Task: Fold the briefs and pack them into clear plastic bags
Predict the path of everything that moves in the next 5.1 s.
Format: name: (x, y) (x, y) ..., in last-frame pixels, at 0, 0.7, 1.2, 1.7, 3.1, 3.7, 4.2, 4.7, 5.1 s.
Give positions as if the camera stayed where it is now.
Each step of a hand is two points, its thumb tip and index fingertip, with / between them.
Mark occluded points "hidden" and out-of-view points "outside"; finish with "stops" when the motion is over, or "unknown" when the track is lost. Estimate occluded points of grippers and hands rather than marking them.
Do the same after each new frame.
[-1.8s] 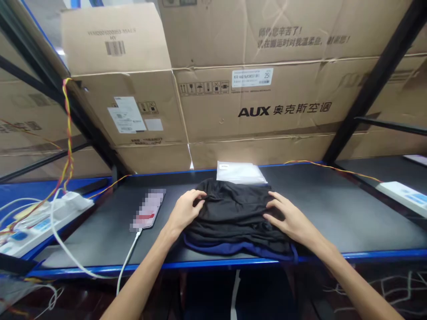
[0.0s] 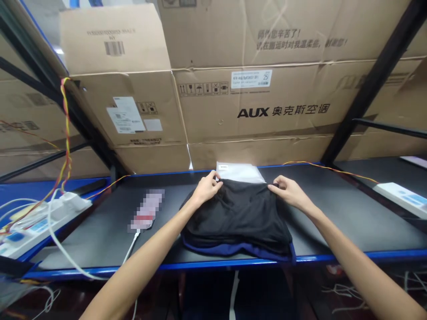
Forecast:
left hand: (222, 183)/(222, 180) (226, 208)/(228, 193) (226, 223)/(227, 199) (225, 222)/(227, 199) unknown
right hand: (268, 186)/(274, 188) (258, 196)/(254, 193) (244, 219)/(237, 200) stops

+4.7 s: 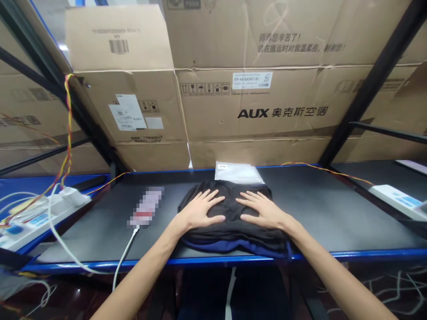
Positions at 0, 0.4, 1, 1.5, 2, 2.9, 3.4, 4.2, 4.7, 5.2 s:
black briefs: hidden (233, 211) (233, 211) (234, 212) (236, 210) (237, 215) (234, 220) (234, 211) (231, 210) (230, 209)

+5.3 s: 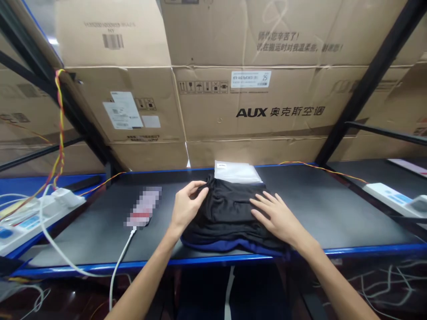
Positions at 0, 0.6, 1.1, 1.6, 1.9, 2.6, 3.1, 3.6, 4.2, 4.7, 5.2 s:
black briefs: (232, 208) (244, 208) (240, 208) (253, 204) (262, 212) (253, 212) stops
clear plastic bag: (237, 172) (237, 172) (237, 172) (237, 172) (237, 172) (237, 172) (246, 175) (235, 182) (233, 182) (226, 184) (230, 185)
left hand: (208, 190)/(207, 186) (241, 217)/(242, 213) (218, 205)/(212, 208) (244, 197)/(243, 190) (276, 230)/(276, 216) (217, 216)/(218, 200) (232, 201)/(234, 191) (220, 204)/(225, 204) (214, 204)/(226, 200) (215, 199)/(212, 203) (217, 199)/(218, 191)
right hand: (253, 212)/(249, 202) (261, 212)/(255, 201) (260, 215)/(254, 203) (281, 212)/(274, 204) (279, 215)/(272, 207) (256, 220)/(246, 205) (256, 220)/(246, 205) (256, 223)/(246, 204) (259, 221)/(246, 206) (259, 220)/(246, 206) (258, 216)/(246, 204)

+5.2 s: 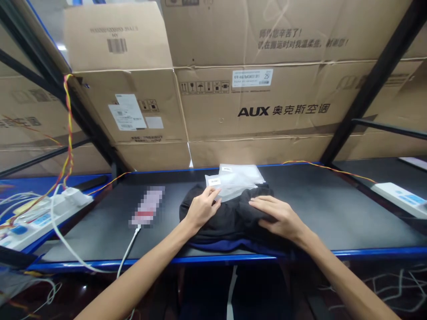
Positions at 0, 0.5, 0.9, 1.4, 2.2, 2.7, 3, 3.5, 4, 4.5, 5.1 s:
black briefs: (254, 209) (250, 208) (239, 208) (237, 199) (237, 192) (237, 191) (236, 188) (236, 187) (234, 187) stops
left hand: (219, 198)/(220, 190) (220, 200)/(223, 190) (222, 201)/(229, 193) (223, 204)/(227, 199) (222, 205)/(227, 205) (222, 202)/(226, 201) (222, 204)/(226, 204) (220, 202)/(224, 203) (218, 201)/(223, 201) (213, 198)/(219, 196) (217, 200)/(223, 194)
right hand: (261, 215)/(249, 204) (255, 222)/(244, 208) (248, 225)/(232, 207) (238, 202)/(235, 196) (234, 201)/(225, 198) (239, 204)/(230, 194) (237, 196)/(226, 186) (245, 198)/(230, 189) (242, 208)/(237, 200) (252, 212)/(242, 203) (251, 203)/(243, 201)

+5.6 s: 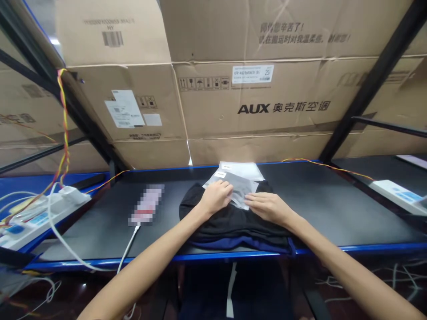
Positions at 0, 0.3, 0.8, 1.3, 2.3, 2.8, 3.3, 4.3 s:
black briefs: (236, 187) (235, 186) (234, 186) (239, 192) (204, 183) (198, 172) stops
clear plastic bag: (234, 188) (233, 187) (232, 186) (238, 193) (202, 183) (196, 173) stops
left hand: (229, 195)/(230, 195) (236, 205)/(240, 199) (240, 208)/(243, 207) (223, 199)/(226, 200) (194, 189)/(199, 183) (198, 184)/(200, 176) (223, 216)/(228, 197) (219, 184)/(219, 181)
right hand: (252, 206)/(243, 205) (251, 203)/(244, 201) (250, 205)/(242, 202) (258, 212)/(249, 210) (251, 212)/(245, 212) (250, 216)/(243, 210) (243, 217)/(236, 201) (257, 188)/(256, 190)

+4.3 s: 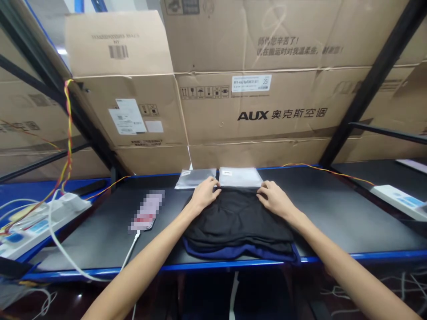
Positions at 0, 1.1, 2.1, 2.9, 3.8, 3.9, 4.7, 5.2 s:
black briefs: (237, 217) (237, 223) (232, 210) (224, 210) (241, 210) (240, 210) (269, 218) (260, 213)
left hand: (220, 189)/(220, 186) (206, 250)/(207, 237) (199, 201)/(194, 198) (198, 194)/(197, 188) (233, 207)/(230, 202) (224, 204)/(215, 207) (281, 235)/(276, 209) (222, 221)/(222, 204)
right hand: (259, 193)/(257, 195) (273, 240)/(269, 240) (267, 208)/(266, 210) (242, 222)/(235, 209) (269, 215)/(262, 204) (269, 215)/(262, 204) (286, 217)/(278, 208) (268, 210)/(258, 197)

